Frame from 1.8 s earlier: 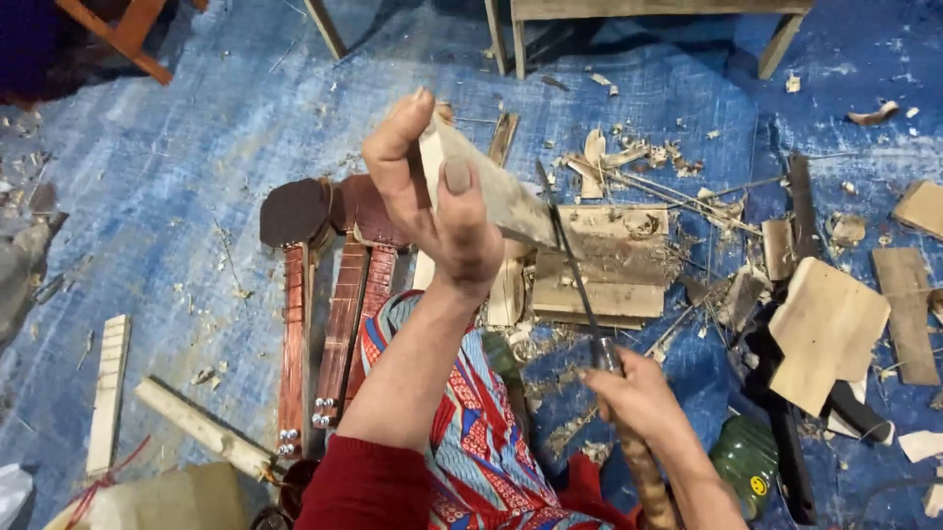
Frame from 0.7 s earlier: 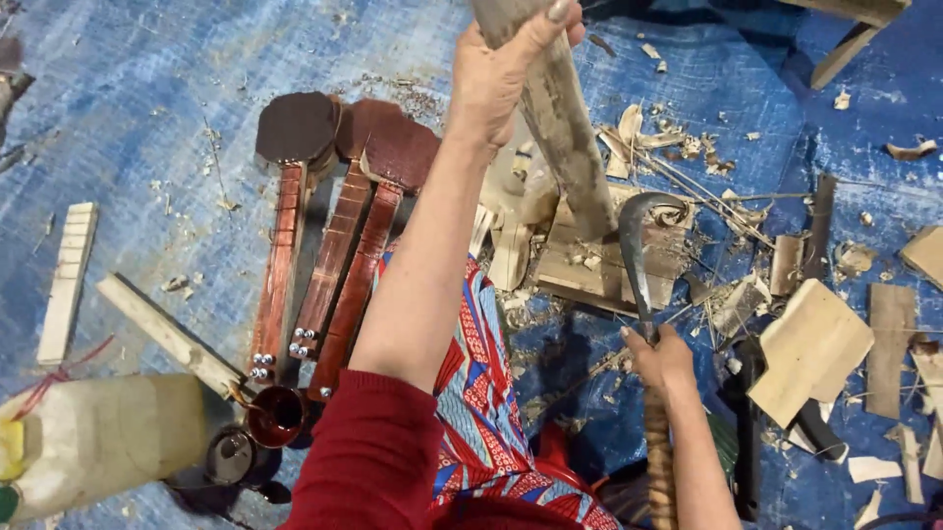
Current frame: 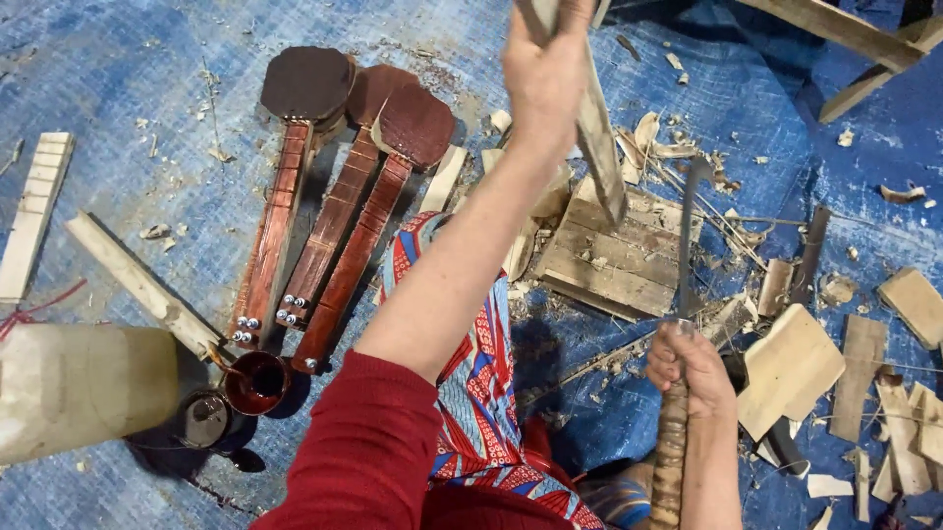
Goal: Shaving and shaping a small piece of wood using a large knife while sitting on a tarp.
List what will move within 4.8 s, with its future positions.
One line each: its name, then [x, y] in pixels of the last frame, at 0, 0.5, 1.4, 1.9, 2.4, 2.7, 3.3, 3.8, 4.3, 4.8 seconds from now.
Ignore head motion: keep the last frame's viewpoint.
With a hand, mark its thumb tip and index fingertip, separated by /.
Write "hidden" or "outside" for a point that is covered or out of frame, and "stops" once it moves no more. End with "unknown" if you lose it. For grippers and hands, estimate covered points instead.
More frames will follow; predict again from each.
long pale wooden plank: [586, 106] [578, 113] [556, 108] [571, 110] [569, 118] [567, 106] [570, 117] [576, 127] [576, 107] [589, 119]
large hooked knife with wooden handle: [682, 324] [597, 310] [585, 310] [599, 307] [592, 318] [601, 307] [596, 320] [593, 331] [593, 313] [607, 331]
left hand: outside outside outside outside outside outside outside outside outside [565, 2]/outside
right hand: [670, 330]/[667, 335] [587, 333]/[580, 321] [583, 325]/[570, 311] [595, 331]/[583, 318] [587, 341]/[576, 328] [601, 327]/[587, 314] [588, 342]/[577, 327] [587, 357]/[574, 340] [589, 331]/[575, 318] [595, 348]/[583, 347]

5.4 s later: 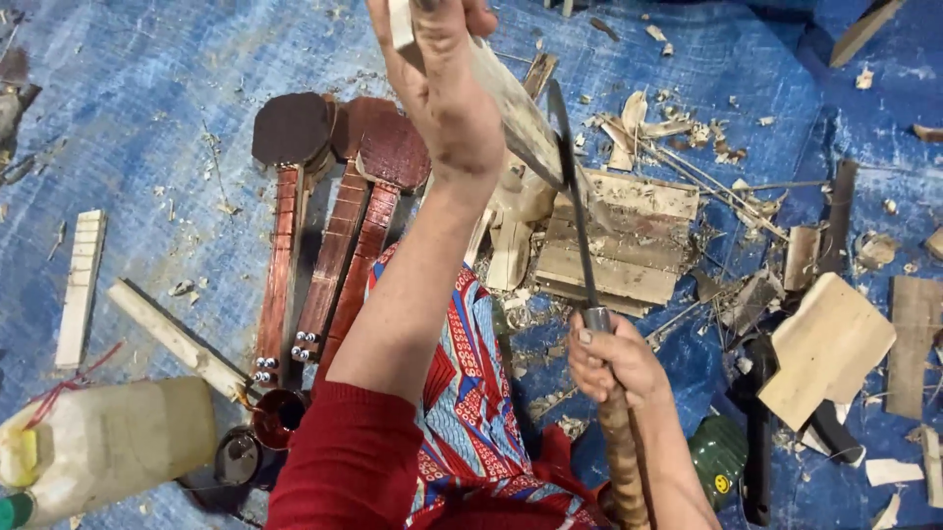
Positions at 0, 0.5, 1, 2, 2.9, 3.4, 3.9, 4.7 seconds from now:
long pale wooden plank: [519, 121] [509, 104] [520, 117] [511, 85] [517, 99] [517, 100] [511, 91] [548, 102]
large hooked knife with wooden handle: [597, 319] [592, 318] [598, 324] [605, 303] [608, 303] [611, 301] [612, 297] [631, 295]
left hand: [438, 1]/outside outside outside outside outside outside outside outside
right hand: [584, 338]/[577, 332] [573, 342]/[573, 337] [581, 348]/[582, 349] [592, 321]/[590, 319] [595, 323]/[597, 326] [597, 324]/[597, 322] [598, 318]/[596, 318] [613, 299]/[621, 305]

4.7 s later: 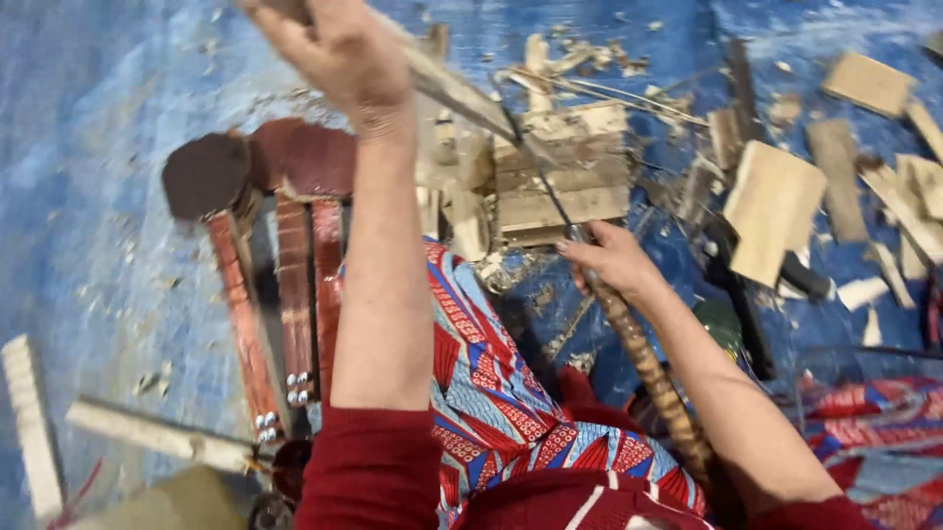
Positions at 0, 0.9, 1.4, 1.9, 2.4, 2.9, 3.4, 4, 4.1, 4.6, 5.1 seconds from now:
long pale wooden plank: [435, 81] [447, 72] [440, 88] [438, 81] [418, 82] [425, 82] [429, 96] [434, 89] [437, 101] [440, 92] [437, 93]
large hooked knife with wooden handle: [578, 238] [576, 230] [576, 238] [589, 239] [574, 250] [566, 250] [577, 249] [572, 249] [572, 259] [575, 251] [574, 250]
left hand: outside outside outside [274, 1]/outside outside outside outside outside outside outside outside
right hand: [564, 248]/[573, 252] [555, 239]/[565, 246] [565, 249]/[575, 250] [569, 257]/[583, 252] [562, 267]/[569, 265] [551, 272]/[565, 270] [561, 264]/[573, 264] [554, 268]/[565, 263] stops

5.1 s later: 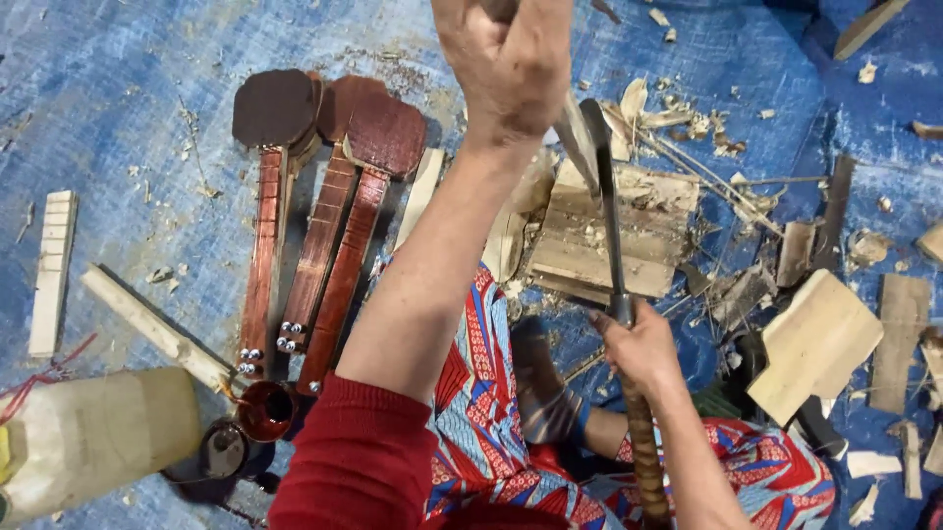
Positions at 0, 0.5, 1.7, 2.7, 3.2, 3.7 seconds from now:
long pale wooden plank: [572, 125] [575, 136] [572, 143] [578, 147] [570, 134] hidden
left hand: outside outside outside outside/[573, 25] outside unknown

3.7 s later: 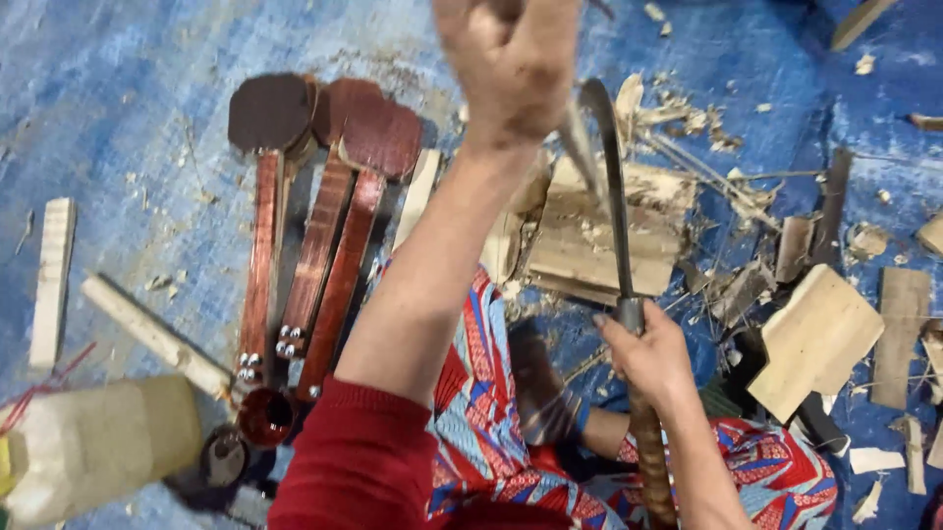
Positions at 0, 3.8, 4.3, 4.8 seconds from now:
long pale wooden plank: hidden [534, 49] [561, 46] [536, 51]
large hooked knife with wooden handle: [631, 314] [676, 313] [676, 294] [667, 292]
right hand: [606, 318]/[616, 322] [583, 307]/[589, 301] [579, 303]/[586, 293] [579, 302]/[581, 291]

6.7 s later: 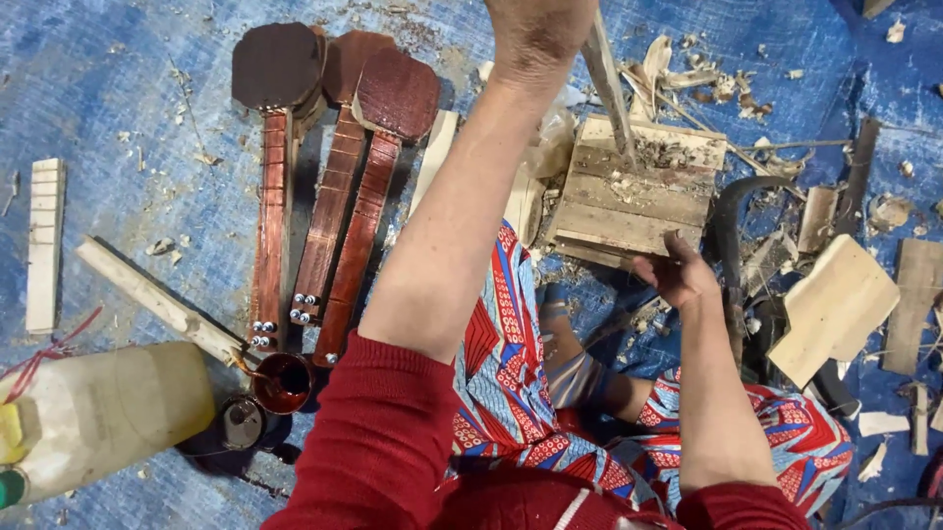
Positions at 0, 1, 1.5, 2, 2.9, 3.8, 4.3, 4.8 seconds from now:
long pale wooden plank: [601, 62] [606, 44] [610, 31] [574, 12] [553, 8] [563, 12] [568, 14] [559, 16]
large hooked knife with wooden handle: [734, 302] [734, 302] [760, 274] [711, 257] [714, 261] [699, 268] [693, 279] [693, 270]
right hand: [677, 232]/[666, 245] [690, 265]/[721, 258] [678, 292]/[677, 294] [604, 286]/[618, 297] [590, 293]/[605, 299] [592, 291]/[611, 295] [599, 290]/[611, 298] [589, 292]/[609, 296]

